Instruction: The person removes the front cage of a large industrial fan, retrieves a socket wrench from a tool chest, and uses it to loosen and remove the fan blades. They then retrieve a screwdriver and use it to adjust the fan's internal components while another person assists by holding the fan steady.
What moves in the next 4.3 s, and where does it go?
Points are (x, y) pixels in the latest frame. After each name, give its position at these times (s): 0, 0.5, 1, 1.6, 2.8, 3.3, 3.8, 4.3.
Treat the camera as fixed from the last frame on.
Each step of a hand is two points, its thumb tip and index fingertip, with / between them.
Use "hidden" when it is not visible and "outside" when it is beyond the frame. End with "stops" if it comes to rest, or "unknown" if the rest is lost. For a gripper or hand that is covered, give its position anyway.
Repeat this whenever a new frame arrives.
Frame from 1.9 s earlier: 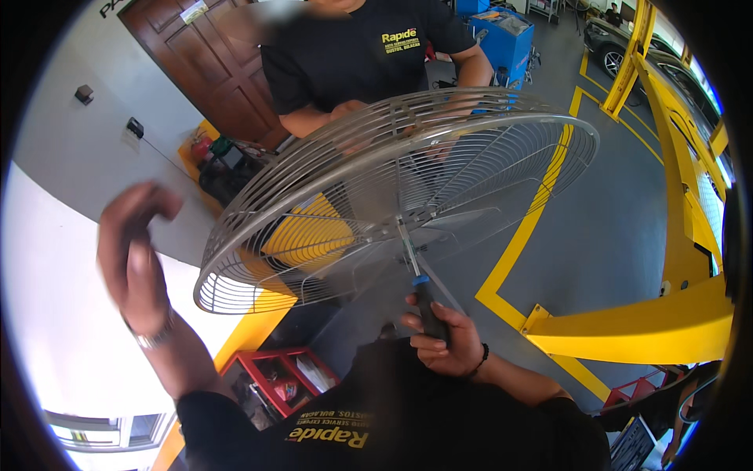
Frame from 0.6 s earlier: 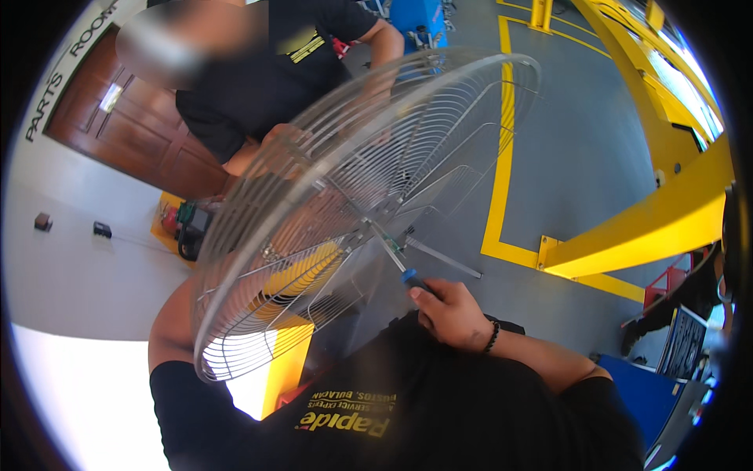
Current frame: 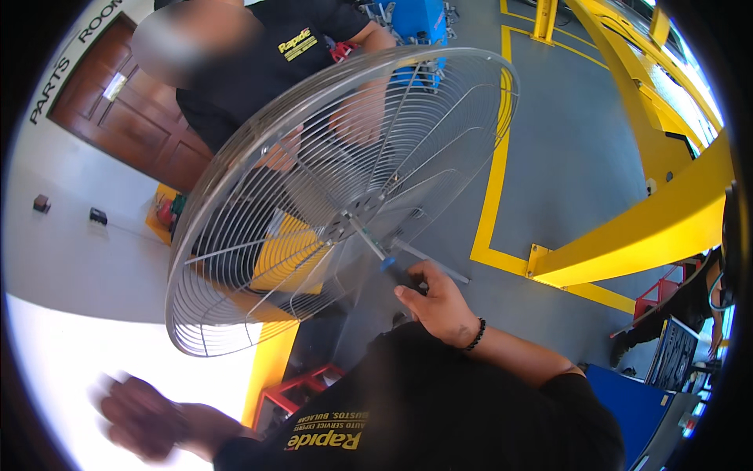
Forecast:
left hand: (140, 375)/(129, 349) (394, 267)/(402, 253) (386, 267)/(397, 244) (387, 262)/(398, 244) (372, 255)/(387, 241) (344, 214)/(355, 211) stops
right hand: (402, 284)/(402, 280) (409, 288)/(413, 263) (429, 295)/(418, 304) (426, 290)/(407, 305) (426, 288)/(410, 302) (418, 288)/(404, 296) (418, 289)/(404, 291) (416, 300)/(407, 289)

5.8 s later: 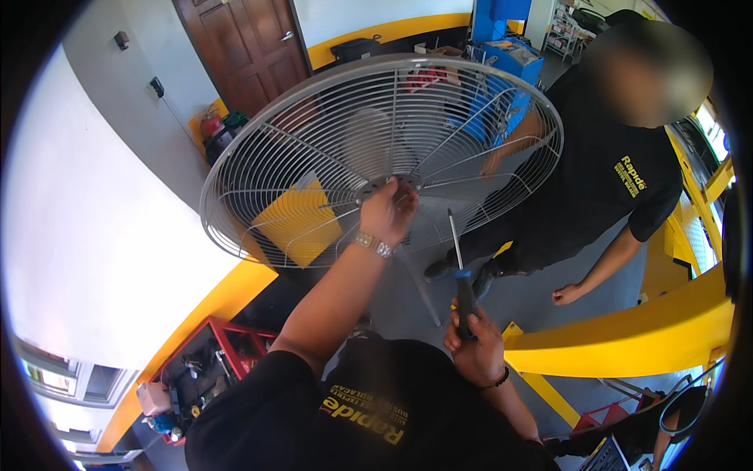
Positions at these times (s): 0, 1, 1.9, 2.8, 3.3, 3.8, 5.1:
black and blue screwdriver: (462, 278) (480, 290) (470, 288) (454, 281) (442, 268) (434, 271) (426, 270)
left hand: (394, 179)/(396, 182) (385, 183)/(391, 186) (382, 185)/(388, 186) (378, 184)/(385, 184) (381, 178)/(383, 179) (373, 177)/(378, 177) (367, 238)/(374, 228)
right hand: (474, 317)/(458, 301) (488, 327)/(471, 313) (478, 323)/(460, 312) (461, 314)/(446, 306) (448, 299)/(430, 294) (435, 298)/(422, 297) (435, 297)/(428, 291)

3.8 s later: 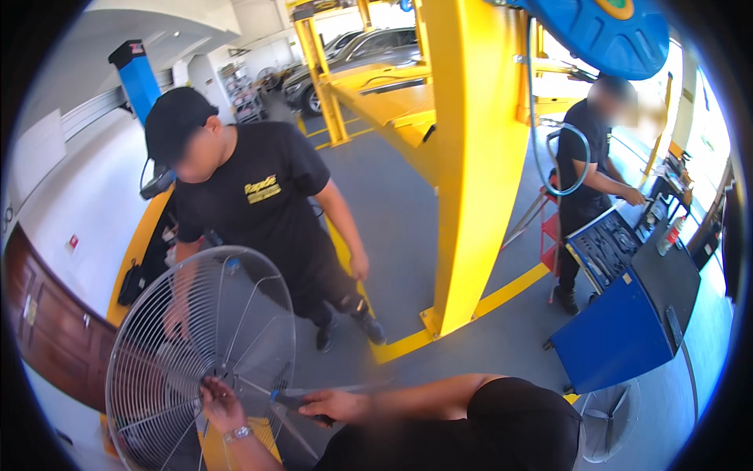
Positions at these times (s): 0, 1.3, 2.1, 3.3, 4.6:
left hand: (202, 386)/(204, 382) (243, 420)/(240, 410) (244, 393)/(243, 388) (250, 389)/(252, 388) (264, 391)/(268, 396)
right hand: (300, 410)/(299, 415) (315, 401)/(312, 401) (296, 405)/(294, 411) (288, 408)/(291, 412) (291, 408)/(299, 408)

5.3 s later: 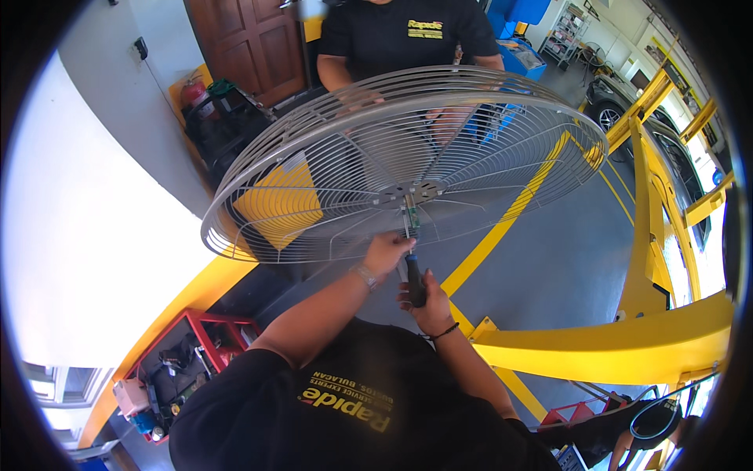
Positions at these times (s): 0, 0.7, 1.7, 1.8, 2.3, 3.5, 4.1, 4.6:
black and blue screwdriver: (411, 259) (406, 263) (411, 260) (414, 260) (413, 259) (396, 255) (411, 258) (431, 272)
left hand: (413, 242)/(408, 249) (408, 238)/(408, 244) (412, 243)/(404, 249) (413, 242)/(406, 248) (416, 242)/(409, 247) (385, 213)/(388, 212) (399, 209)/(403, 211) (402, 209)/(405, 211)
right hand: (425, 274)/(408, 278) (422, 284)/(404, 286) (417, 282)/(414, 281) (429, 276)/(410, 283) (422, 276)/(420, 278) (395, 273)/(400, 268) (411, 278)/(420, 269) (428, 294)/(435, 281)

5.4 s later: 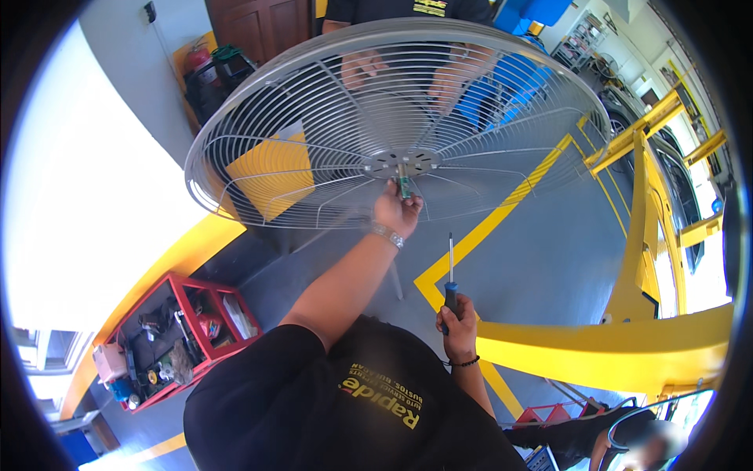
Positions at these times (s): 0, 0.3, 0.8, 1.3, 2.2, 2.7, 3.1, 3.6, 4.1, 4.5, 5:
black and blue screwdriver: (451, 287) (468, 301) (467, 308) (463, 304) (327, 305) (308, 364) (315, 366) (324, 355) (370, 251) (376, 236) (376, 237)
left hand: (390, 181)/(400, 184) (384, 179)/(398, 181) (384, 179)/(396, 183) (389, 190)/(395, 196) (278, 356)/(281, 354) (182, 348)/(181, 343) (174, 337)/(168, 329) (195, 341)/(192, 335) (350, 205)/(361, 204) (367, 185)/(374, 180) (368, 182)/(373, 179)
right hand: (444, 309)/(451, 297) (457, 322)/(466, 309) (458, 328)/(466, 317) (455, 323)/(462, 311) (338, 322)/(337, 310) (313, 382)/(316, 368) (317, 386)/(323, 372) (332, 374)/(332, 362) (370, 277)/(374, 263) (376, 261)/(379, 249) (388, 261)/(370, 247)

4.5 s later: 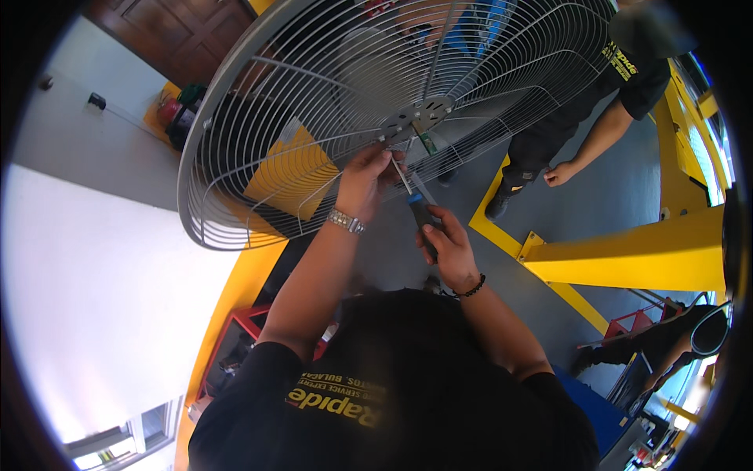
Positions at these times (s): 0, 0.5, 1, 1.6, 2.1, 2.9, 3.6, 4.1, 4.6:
black and blue screwdriver: (416, 201) (416, 203) (411, 201) (412, 203) (413, 204) (409, 206) (418, 200) (412, 208) (477, 165)
left hand: (387, 154)/(391, 146) (386, 151)/(391, 146) (384, 151)/(391, 147) (411, 192)/(418, 194) (404, 193)/(418, 186) (409, 194)/(417, 187) (413, 190)/(425, 178) (372, 138)/(377, 142) (373, 139)/(371, 143)
right hand: (426, 227)/(424, 213) (437, 223)/(415, 215) (411, 227)/(423, 208) (417, 234)/(434, 211) (425, 239)/(440, 225) (421, 236)/(427, 229) (436, 233)/(426, 233) (427, 248)/(440, 225) (492, 196)/(490, 191)

